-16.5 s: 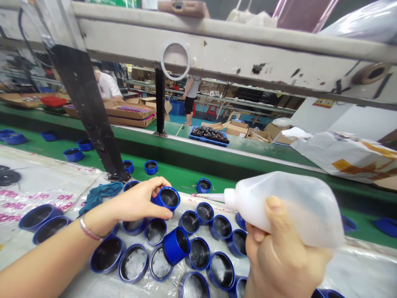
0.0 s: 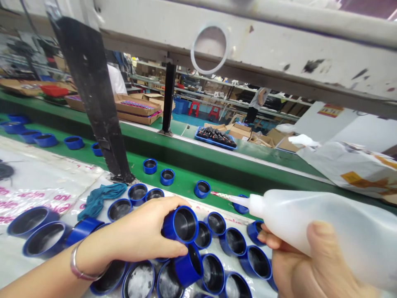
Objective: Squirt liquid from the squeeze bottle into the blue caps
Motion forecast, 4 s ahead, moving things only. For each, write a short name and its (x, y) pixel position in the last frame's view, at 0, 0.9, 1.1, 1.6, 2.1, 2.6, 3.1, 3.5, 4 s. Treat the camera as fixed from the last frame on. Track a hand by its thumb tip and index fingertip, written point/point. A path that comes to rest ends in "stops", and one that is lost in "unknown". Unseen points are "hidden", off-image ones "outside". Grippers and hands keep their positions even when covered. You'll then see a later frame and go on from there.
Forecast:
translucent white squeeze bottle: (326, 232) (292, 225) (275, 228) (260, 230) (257, 230) (259, 231) (261, 231) (263, 232) (266, 235)
blue cap with black interior: (181, 225) (178, 218) (176, 217) (175, 218) (175, 218) (175, 217) (174, 216) (173, 213) (173, 211)
left hand: (186, 249)/(194, 213) (182, 240)/(189, 209) (180, 239)/(188, 210) (183, 243)/(187, 216) (182, 243)/(184, 216) (182, 242)/(188, 209) (180, 241)/(186, 206) (179, 236)/(186, 202) (179, 232)/(185, 198)
right hand: (299, 214)/(307, 222) (257, 212)/(270, 227) (241, 214)/(262, 238) (231, 229)/(244, 240) (243, 220)/(248, 245) (231, 223)/(241, 240) (233, 229)/(242, 242) (225, 222)/(239, 245) (236, 230)/(249, 244)

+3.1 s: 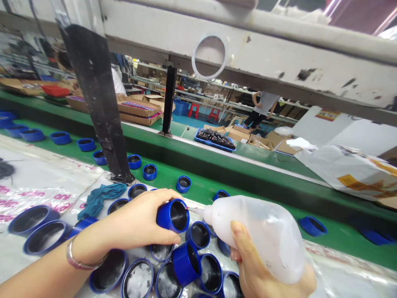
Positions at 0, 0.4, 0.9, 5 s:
translucent white squeeze bottle: (257, 231) (260, 232) (262, 234) (298, 247)
left hand: (179, 240)/(185, 206) (178, 235)/(185, 202) (178, 232)/(185, 199) (187, 252)/(184, 206)
right hand: (230, 228)/(240, 242) (223, 222)/(236, 244) (233, 229)/(246, 243) (256, 243)/(292, 252)

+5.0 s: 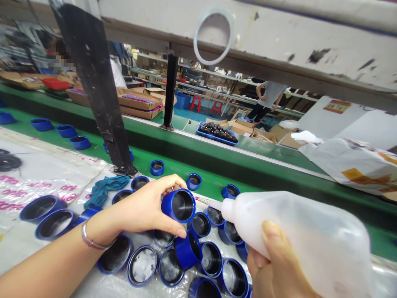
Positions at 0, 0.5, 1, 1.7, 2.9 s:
translucent white squeeze bottle: (298, 236) (276, 228) (351, 236) outside (320, 221)
blue cap with black interior: (179, 206) (177, 199) (165, 175) (176, 163) (168, 165)
left hand: (189, 238)/(185, 197) (181, 220)/(186, 189) (176, 189)/(168, 169) (181, 160)/(176, 154) (121, 218)/(119, 193)
right hand: (256, 232)/(292, 240) (235, 217)/(258, 231) (322, 225)/(351, 244) outside/(391, 250) (306, 214)/(319, 229)

